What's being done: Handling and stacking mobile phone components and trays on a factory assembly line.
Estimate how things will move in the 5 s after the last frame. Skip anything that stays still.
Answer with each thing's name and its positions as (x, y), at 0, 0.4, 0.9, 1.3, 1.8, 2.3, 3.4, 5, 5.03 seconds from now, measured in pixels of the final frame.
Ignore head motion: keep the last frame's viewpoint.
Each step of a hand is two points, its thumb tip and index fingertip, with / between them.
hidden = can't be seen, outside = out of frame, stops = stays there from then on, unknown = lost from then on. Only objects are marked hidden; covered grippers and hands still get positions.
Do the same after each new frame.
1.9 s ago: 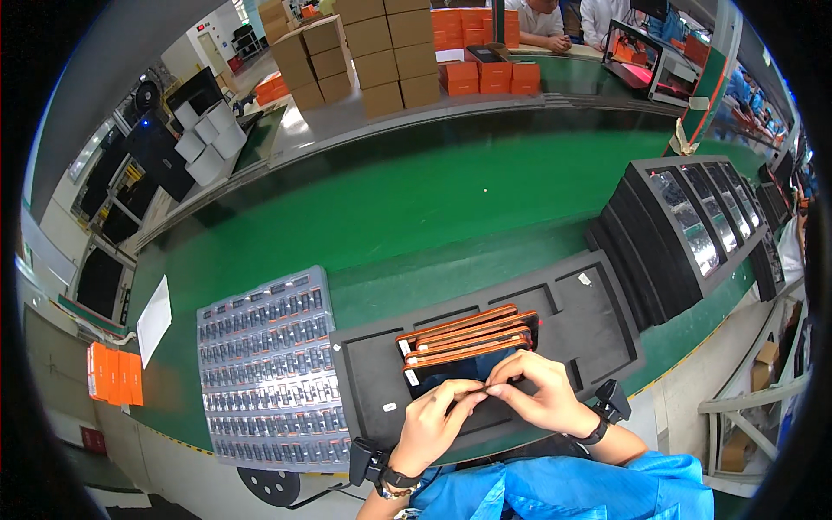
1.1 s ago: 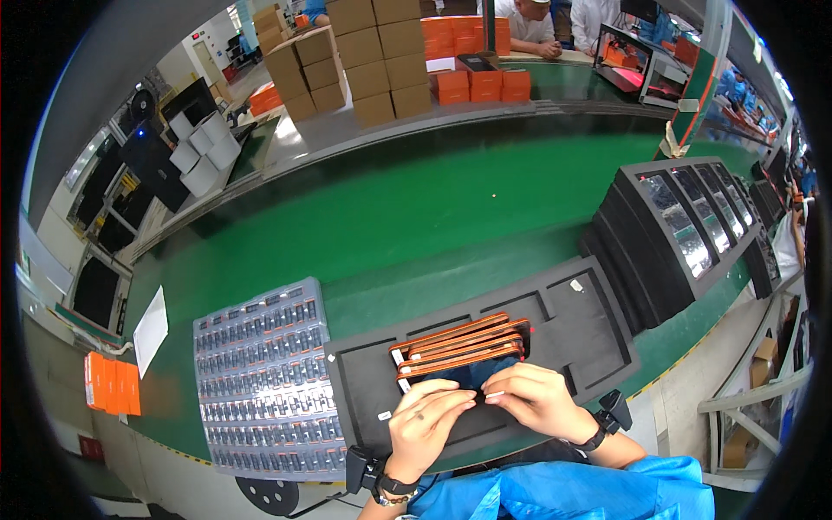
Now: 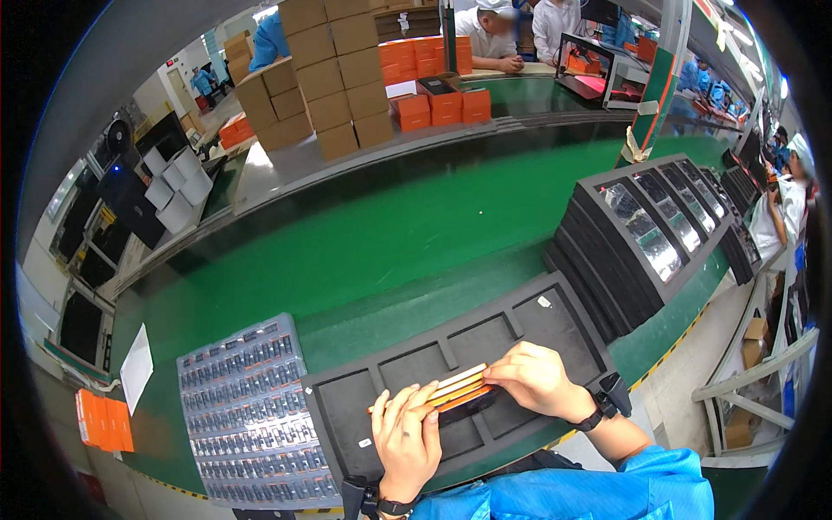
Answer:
stack of orange phones: (452, 389) (448, 390) (444, 394) (438, 396) (443, 396) (446, 396) (439, 388) (485, 377) (485, 377)
left hand: (429, 410)/(429, 410) (431, 412)/(431, 412) (438, 411)/(433, 414) (448, 415)/(438, 412) (456, 416)/(439, 415) (460, 419)/(436, 400) (420, 409)/(420, 398) (445, 429)/(418, 393) (447, 427)/(422, 391)
right hand: (492, 379)/(486, 372) (488, 389)/(482, 381) (488, 409)/(487, 392) (459, 424)/(435, 413) (481, 393)/(475, 389) (482, 408)/(479, 397) (475, 399)/(463, 376) (648, 315)/(667, 263) (654, 310)/(671, 262)

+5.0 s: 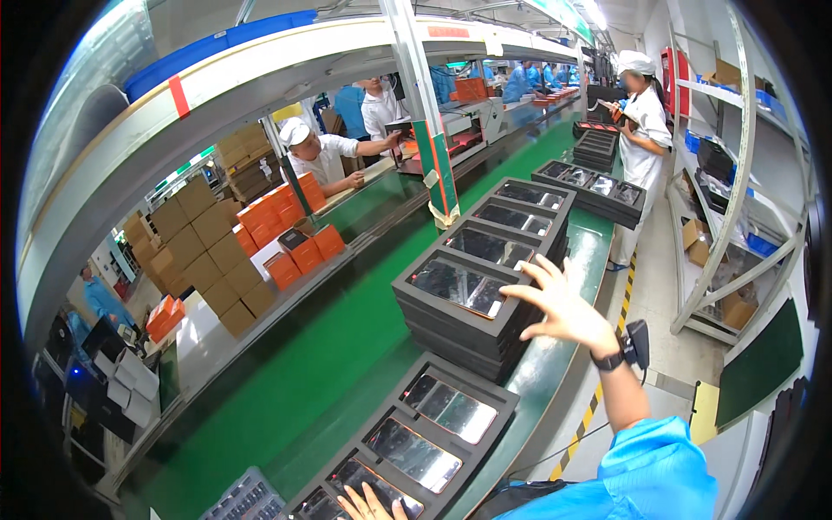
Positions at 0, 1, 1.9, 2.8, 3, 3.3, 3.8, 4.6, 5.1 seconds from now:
black foam four-slot tray: (498, 237) (474, 332) (398, 466) stops
orange-edged phone: (459, 286) (406, 409) outside outside outside outside (346, 516) (354, 507) (356, 503)
orange-edged phone: (490, 247) (457, 354) (375, 493) (364, 485) (364, 485) (368, 489) (370, 484) (369, 498) (372, 495)
orange-edged phone: (514, 218) (501, 300) (418, 446) (415, 445) (415, 445) (415, 445) (415, 445) (416, 448) (415, 439)
orange-edged phone: (529, 195) (527, 260) (453, 397) stops
left hand: (401, 502)/(367, 484) (404, 449)/(407, 430) outside outside outside outside outside/(337, 516) (375, 510)/(332, 497) (375, 508)/(339, 495)
right hand: (521, 333)/(506, 291) (473, 476)/(448, 457) (500, 394)/(497, 371) outside outside outside outside/(391, 512) (433, 473)/(407, 470) (439, 491)/(428, 481)

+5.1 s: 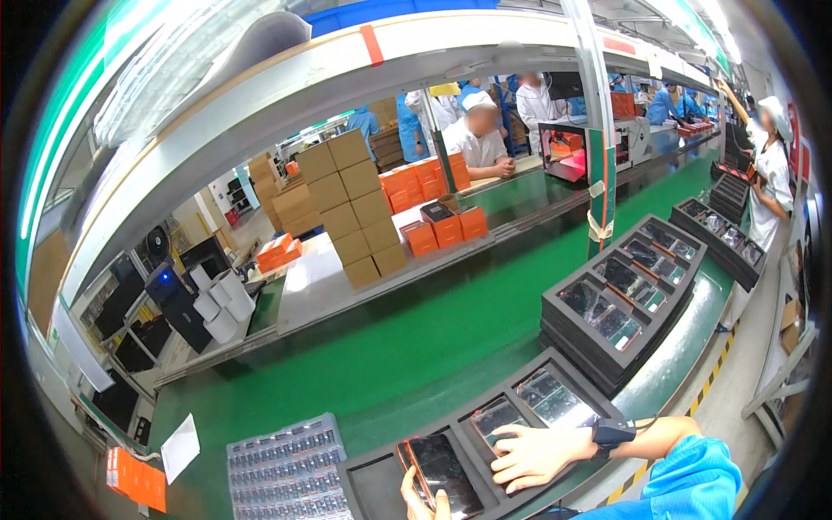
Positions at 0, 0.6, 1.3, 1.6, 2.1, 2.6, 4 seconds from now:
orange-edged phone: (430, 480) (423, 453) (432, 480) (433, 482) (433, 488) (465, 454) (452, 476)
orange-edged phone: (446, 476) (435, 449) (441, 479) (441, 480) (437, 486) (470, 458) (455, 484)
orange-edged phone: (507, 435) (457, 443) (451, 479) (451, 479) (443, 483) (476, 463) (461, 493)
orange-edged phone: (556, 402) (556, 402) (556, 402) (554, 401) (571, 395) (508, 470) (460, 498)
left hand: (443, 489)/(414, 467) (435, 490)/(408, 469) (450, 496)/(403, 466) (453, 492)/(404, 463) (439, 498)/(394, 470) (463, 485)/(460, 437) (461, 512)/(414, 485)
right hand: (507, 491)/(501, 479) (462, 502)/(473, 490) (524, 445)/(512, 436) (570, 412)/(544, 418) (582, 396)/(577, 396) (533, 457)/(487, 471) (499, 449)/(485, 437)

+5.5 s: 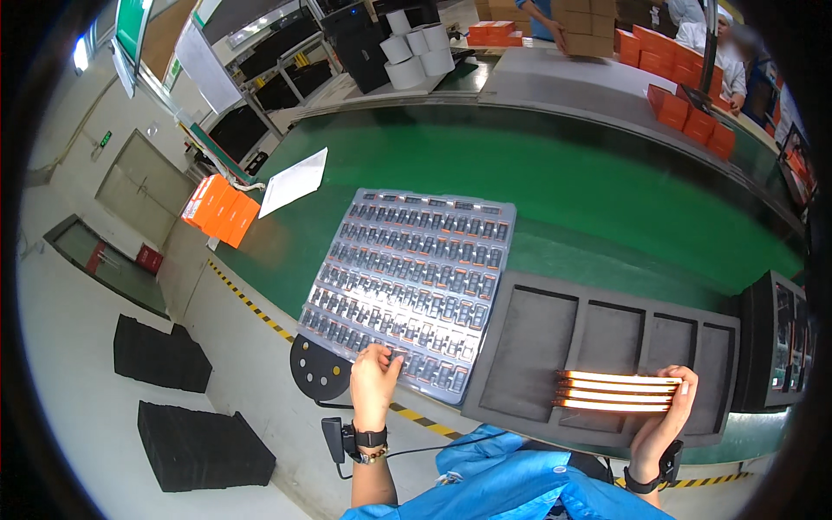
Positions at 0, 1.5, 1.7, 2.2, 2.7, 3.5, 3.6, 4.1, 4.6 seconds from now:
left hand: (400, 360)/(388, 359) (377, 353)/(363, 351) (373, 353)/(358, 350) (367, 349)/(356, 348) (365, 347)/(351, 346) (363, 347)/(351, 343) (363, 348)/(350, 343) (359, 346)/(347, 345) (489, 336)/(481, 323)

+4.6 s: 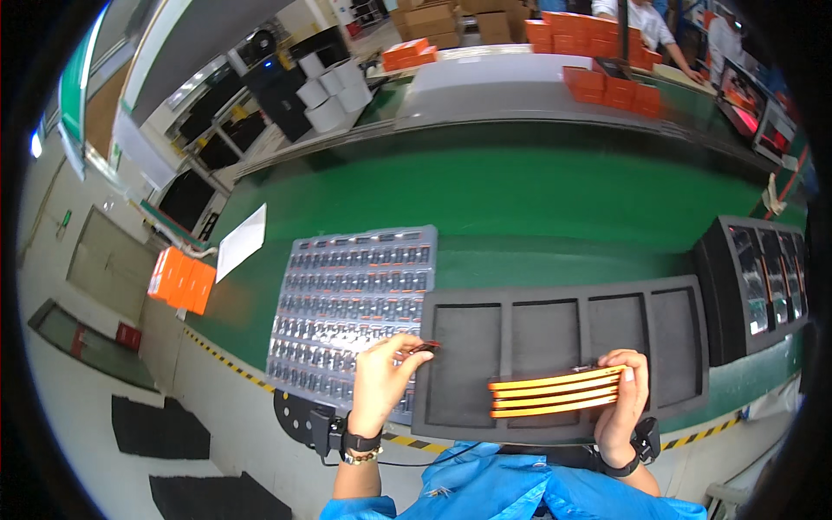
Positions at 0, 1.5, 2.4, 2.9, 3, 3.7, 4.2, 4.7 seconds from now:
orange-edged phone: (556, 378) (563, 377) (581, 377) (587, 381) (588, 382) (582, 374) (558, 384) (554, 374)
orange-edged phone: (556, 389) (558, 387) (578, 386) (585, 389) (585, 389) (580, 385) (557, 396) (554, 385)
orange-edged phone: (555, 399) (553, 399) (575, 395) (582, 397) (582, 397) (577, 397) (554, 405) (551, 397)
orange-edged phone: (554, 408) (548, 410) (571, 406) (579, 405) (579, 405) (575, 406) (552, 414) (548, 409)
small SIM card tray: (419, 347) (595, 365) hidden hidden hidden hidden hidden hidden
left hand: (426, 357)/(416, 346) (582, 365)/(594, 355) (586, 374)/(609, 363) (587, 381)/(615, 368) (588, 384)/(616, 370) (582, 424)/(595, 358) (467, 354)/(460, 341) (466, 354)/(451, 343)
right hand: (628, 369)/(611, 369) (612, 372)/(597, 368) (610, 372)/(598, 365) (607, 371)/(598, 363) (606, 372)/(597, 364) (600, 377)/(599, 366) (605, 370)/(619, 367) (606, 363)/(616, 362)

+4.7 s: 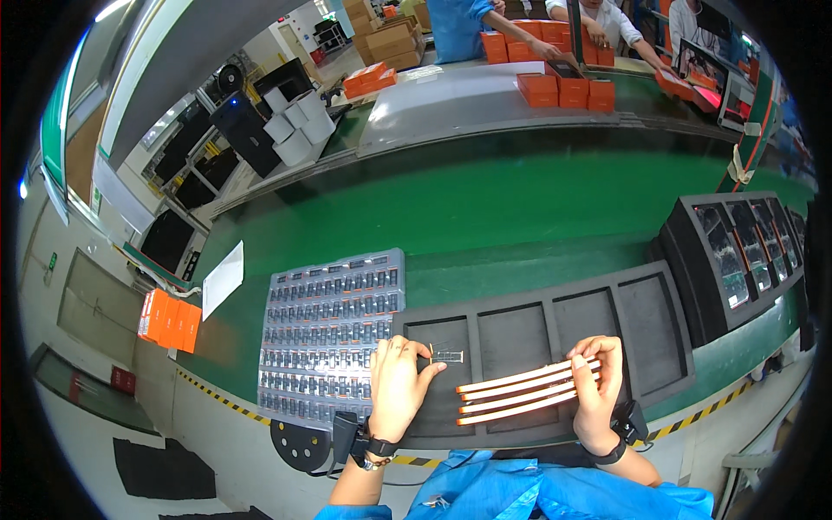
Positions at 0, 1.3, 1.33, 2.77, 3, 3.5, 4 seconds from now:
orange-edged phone: (525, 376) (539, 379) (543, 378) (528, 384) (522, 378) (525, 387) (536, 380)
orange-edged phone: (524, 409) (537, 411) (541, 410) (526, 414) (520, 409) (522, 420) (536, 408)
small SIM card tray: (446, 357) (556, 369) (560, 368) hidden hidden hidden hidden
small SIM card tray: (441, 351) (441, 351) (441, 351) (441, 351) (431, 346) (451, 342) (536, 385)
left hand: (441, 367)/(425, 358) (536, 379)/(538, 372) (537, 379)/(540, 373) (437, 350)/(433, 336) (434, 358)/(426, 344) (437, 356)/(430, 352) (525, 396)/(520, 384)
right hand: (576, 359)/(586, 356) (577, 366)/(579, 364) (579, 366)/(578, 364) (577, 368)/(586, 362) (576, 362)/(585, 358) (579, 379)/(585, 362) (575, 376)/(583, 365)

